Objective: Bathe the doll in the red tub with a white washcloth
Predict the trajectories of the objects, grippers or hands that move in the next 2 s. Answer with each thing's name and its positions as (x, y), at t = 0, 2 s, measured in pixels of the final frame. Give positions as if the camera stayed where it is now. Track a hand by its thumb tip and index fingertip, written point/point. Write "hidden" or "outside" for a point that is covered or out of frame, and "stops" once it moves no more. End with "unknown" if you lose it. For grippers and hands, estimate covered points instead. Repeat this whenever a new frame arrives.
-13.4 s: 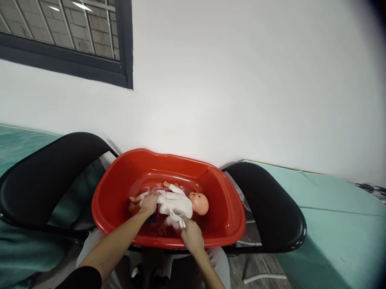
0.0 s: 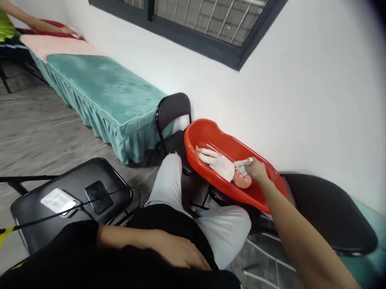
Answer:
white washcloth: (242, 165) (234, 186)
right hand: (246, 164)/(245, 165) (232, 193)/(228, 189)

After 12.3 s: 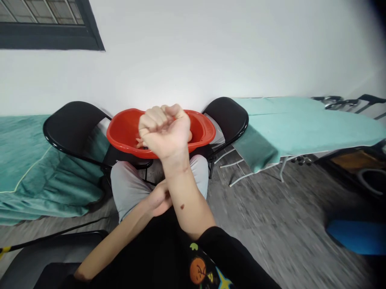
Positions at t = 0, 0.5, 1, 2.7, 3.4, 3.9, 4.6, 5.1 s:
left hand: (182, 181)/(184, 180) (195, 178)/(197, 176) (185, 177)/(190, 168) (188, 183)/(180, 147) (185, 172)/(179, 152) (183, 171)/(179, 152) (182, 175)/(178, 153) (188, 180)/(180, 150)
right hand: (162, 102)/(171, 123) (216, 68)/(209, 98) (201, 110)/(221, 95) unknown

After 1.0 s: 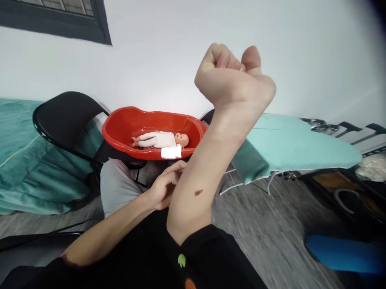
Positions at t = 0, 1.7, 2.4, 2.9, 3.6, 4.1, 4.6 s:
left hand: (182, 184)/(187, 175) (186, 191)/(181, 154) (184, 180)/(179, 158) (182, 178)/(179, 158) (180, 182)/(177, 159) (186, 188)/(180, 156) (184, 197)/(165, 149)

